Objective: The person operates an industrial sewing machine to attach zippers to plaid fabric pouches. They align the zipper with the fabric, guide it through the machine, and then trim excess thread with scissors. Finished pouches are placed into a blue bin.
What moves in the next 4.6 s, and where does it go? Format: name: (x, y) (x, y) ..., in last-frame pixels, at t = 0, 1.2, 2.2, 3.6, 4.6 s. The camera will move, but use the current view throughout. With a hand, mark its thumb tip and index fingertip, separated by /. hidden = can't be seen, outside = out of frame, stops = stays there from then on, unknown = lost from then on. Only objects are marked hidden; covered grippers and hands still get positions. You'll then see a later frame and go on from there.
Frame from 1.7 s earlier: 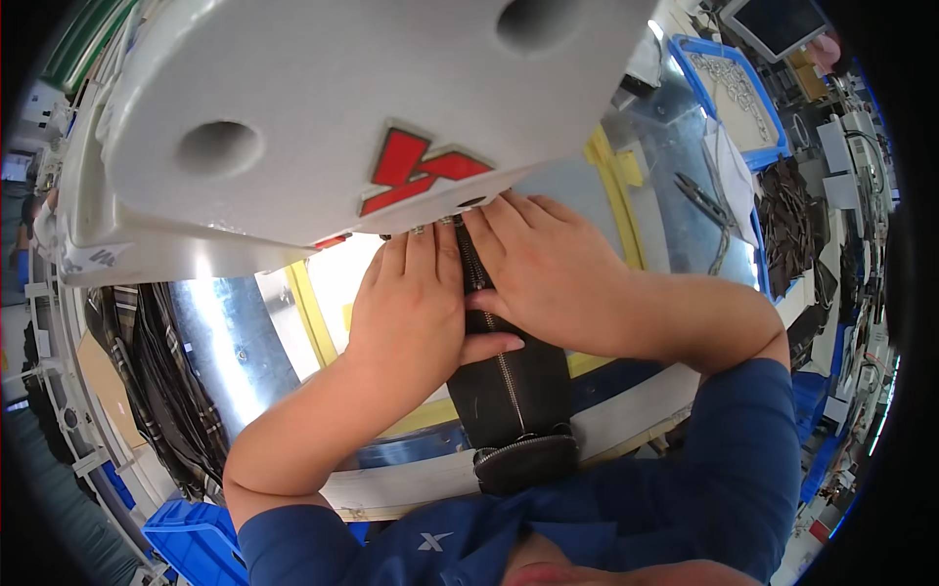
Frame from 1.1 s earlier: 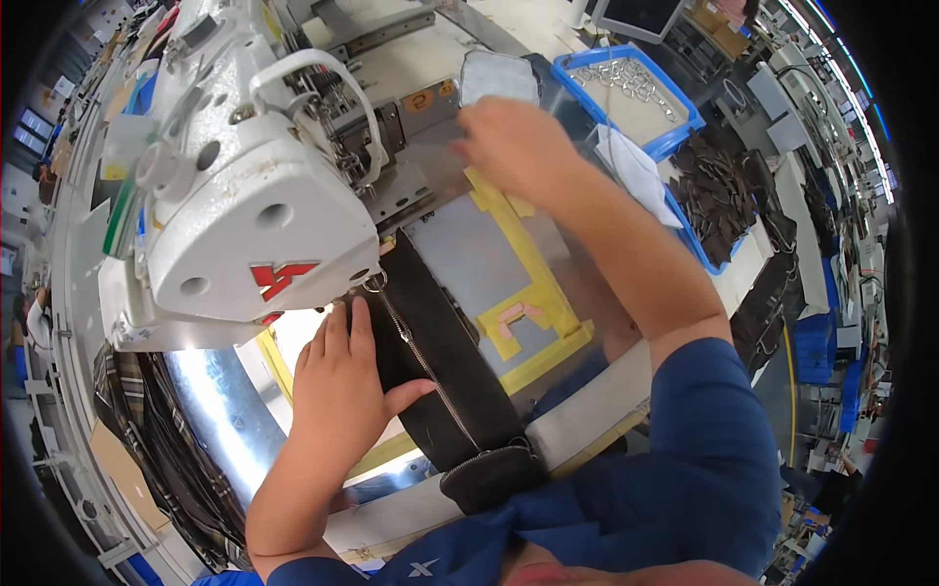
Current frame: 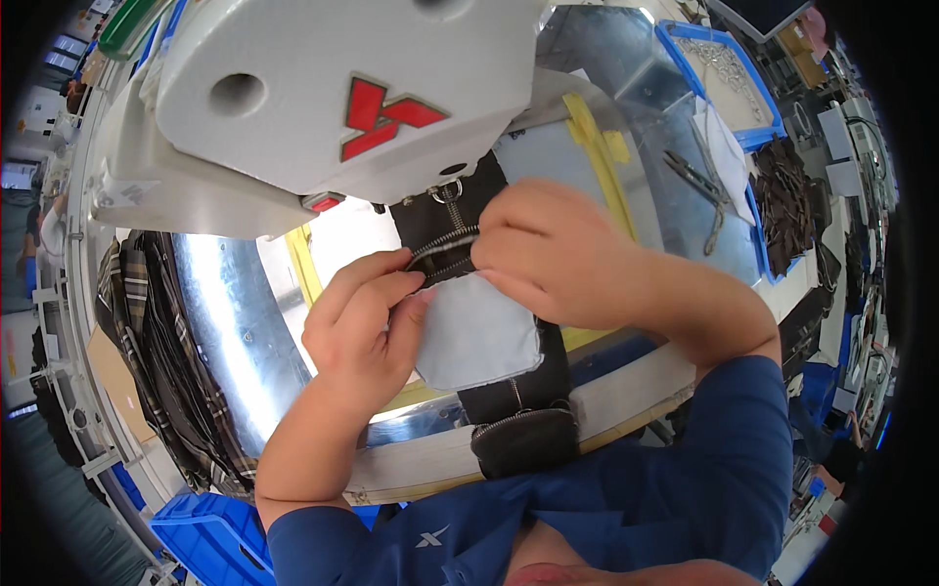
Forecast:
small zipper pouch with gray lining: (474, 315) (466, 335) (469, 335) (465, 258) (436, 257)
left hand: (418, 292)/(411, 275) (429, 329)/(430, 301) (432, 300)/(430, 288) (403, 194)/(392, 185) (389, 195)/(390, 171)
right hand: (496, 275)/(492, 259) (497, 311)/(480, 303) (471, 297)/(461, 279) (460, 170)/(478, 165) (449, 175)/(471, 167)

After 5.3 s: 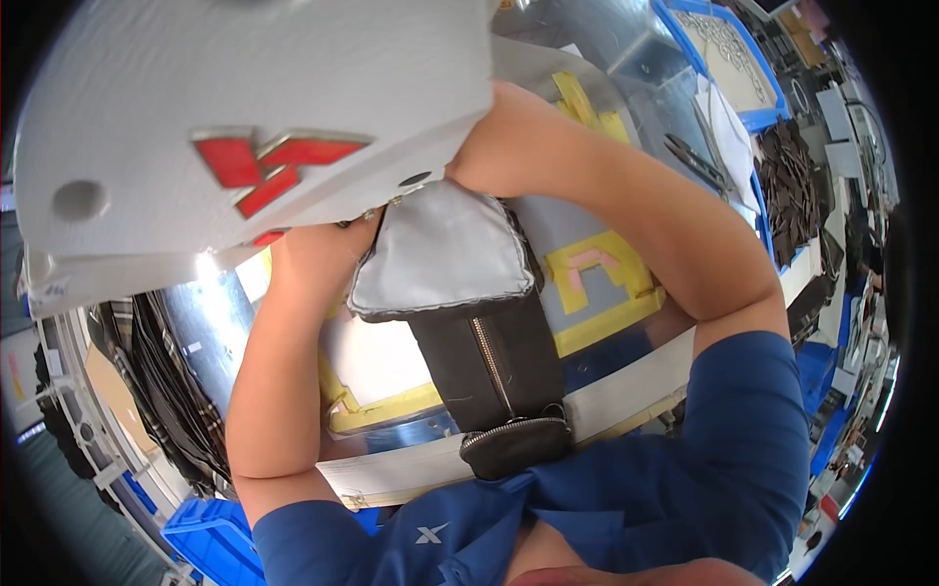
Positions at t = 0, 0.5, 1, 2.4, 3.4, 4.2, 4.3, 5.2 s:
small zipper pouch with gray lining: (443, 252) (454, 242) (457, 239) (476, 240) (450, 243) (436, 244) (436, 243) (468, 240)
left hand: (380, 195)/(370, 168) (384, 198)/(373, 172) (380, 207)/(372, 180) (428, 304)/(459, 238) (414, 315)/(436, 256) (426, 342)/(431, 270) (435, 340)/(439, 263) outside
right hand: (433, 158)/(444, 143) (446, 149)/(463, 141) (449, 148)/(468, 142) (453, 147)/(433, 134) (456, 158)/(447, 153) (448, 160)/(428, 154) (451, 159)/(436, 151) (472, 147)/(487, 136)

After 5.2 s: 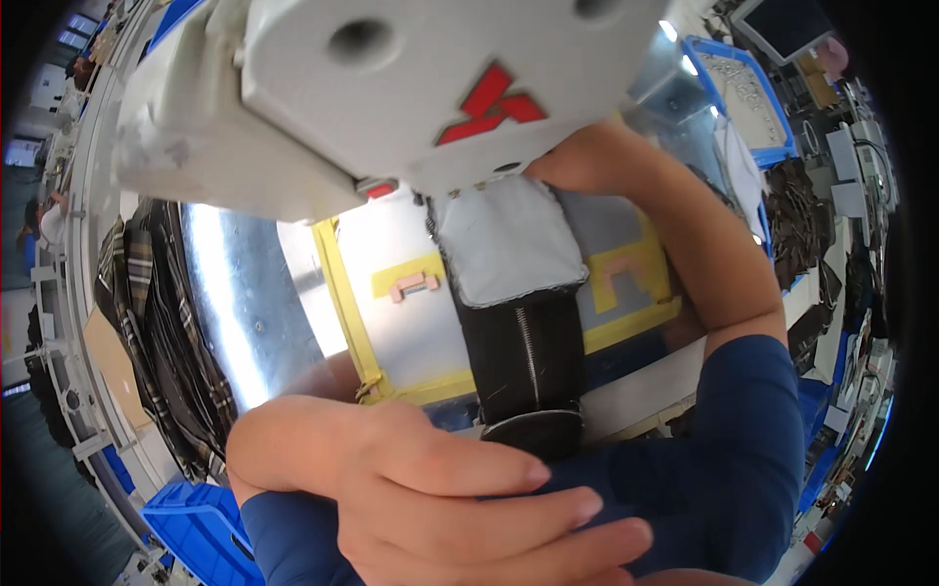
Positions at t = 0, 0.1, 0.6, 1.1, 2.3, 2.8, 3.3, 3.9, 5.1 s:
black zippered strap panel: (525, 346) (525, 346) (560, 368) (742, 391) hidden hidden hidden hidden hidden
small zipper pouch with gray lining: (506, 242) (502, 239) (518, 232) (810, 200) hidden hidden hidden hidden hidden
left hand: (563, 569)/(600, 545) (535, 564)/(573, 556) (504, 466)/(510, 460) (493, 463)/(517, 452) (503, 322)/(505, 299) (537, 344)/(537, 321) (541, 340)/(535, 315) (551, 336)/(540, 319) (571, 311)/(569, 298)
right hand: (520, 157)/(532, 150) (516, 160)/(530, 154) (546, 276)/(538, 211) (836, 218)/(836, 199) (601, 353)/(597, 324) unknown

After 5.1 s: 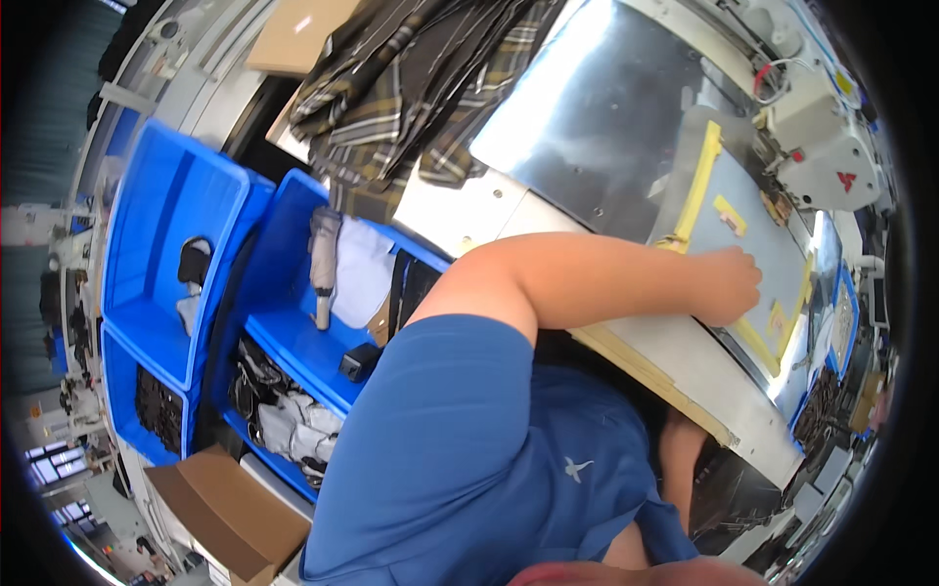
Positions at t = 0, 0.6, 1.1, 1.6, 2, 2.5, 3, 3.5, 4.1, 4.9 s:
left hand: (733, 308)/(733, 302) (724, 312)/(724, 296) (722, 314)/(730, 300) (723, 304)/(733, 290) (721, 314)/(731, 300) (716, 316)/(731, 302) (710, 316)/(731, 301) stops
right hand: (671, 409)/(684, 393) (575, 311)/(572, 298) (602, 417)/(602, 378) unknown

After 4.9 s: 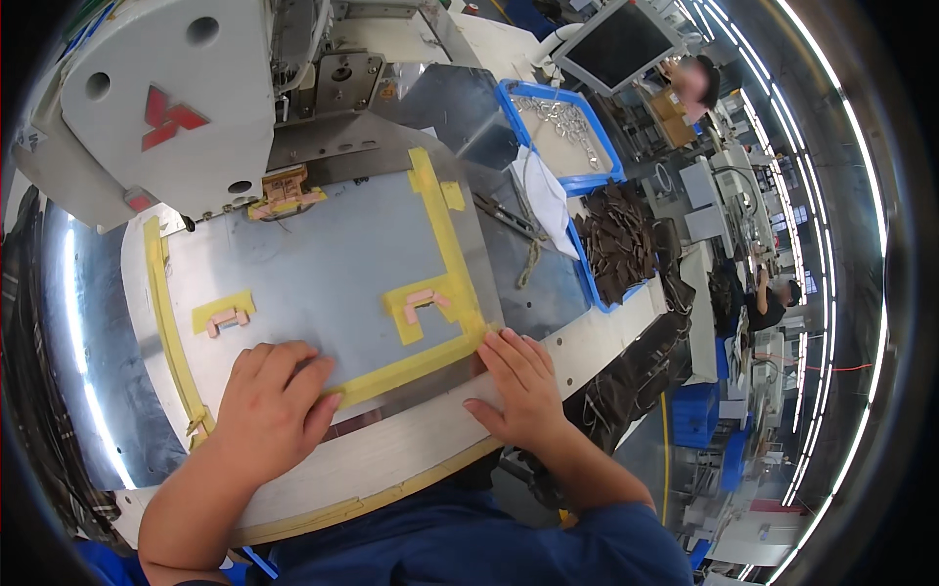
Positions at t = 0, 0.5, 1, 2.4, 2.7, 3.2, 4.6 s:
black thread snips on a string: (506, 218) (506, 218) (506, 218) (506, 218) (506, 218) (506, 218) (527, 290)
right hand: (467, 400)/(482, 348) (465, 393)/(479, 346) (473, 385)/(484, 347) (478, 384)/(488, 348) (477, 386)/(487, 348) (476, 390)/(484, 354) (552, 285)/(537, 279)

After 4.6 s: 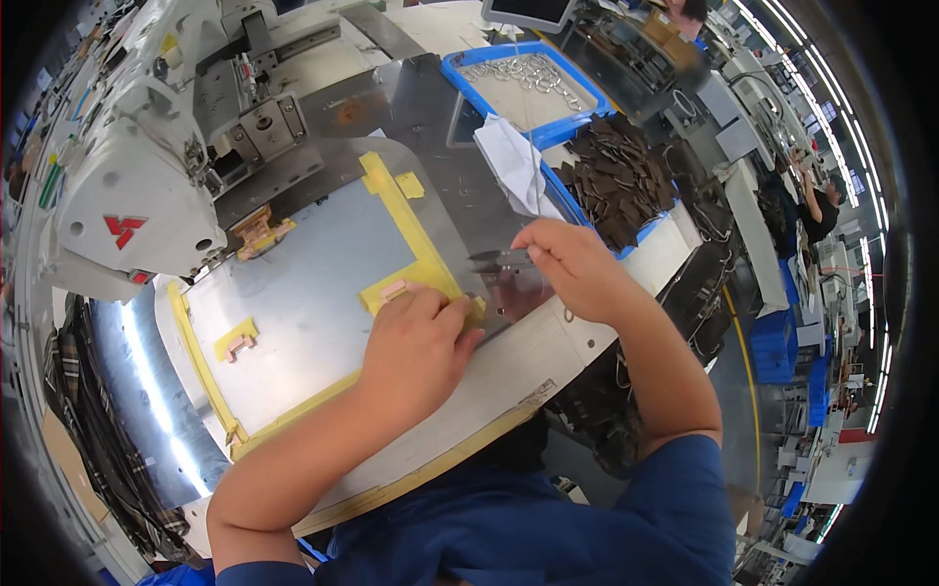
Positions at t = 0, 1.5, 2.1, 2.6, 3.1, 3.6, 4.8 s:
black thread snips on a string: (503, 258) (477, 303) (530, 317) (513, 337) (500, 342) (492, 333) (488, 274)
left hand: (468, 340)/(461, 313) (453, 354)/(463, 339) (480, 398)/(500, 369) (453, 315)/(472, 297) (466, 307)/(469, 306) (462, 307)/(467, 305) (382, 328)/(387, 317)
right hand: (536, 246)/(522, 243) (490, 326)/(498, 303) (524, 342)/(543, 314) (506, 358)/(524, 334) (491, 357)/(509, 343) (475, 343)/(495, 327) (469, 300)/(498, 262)

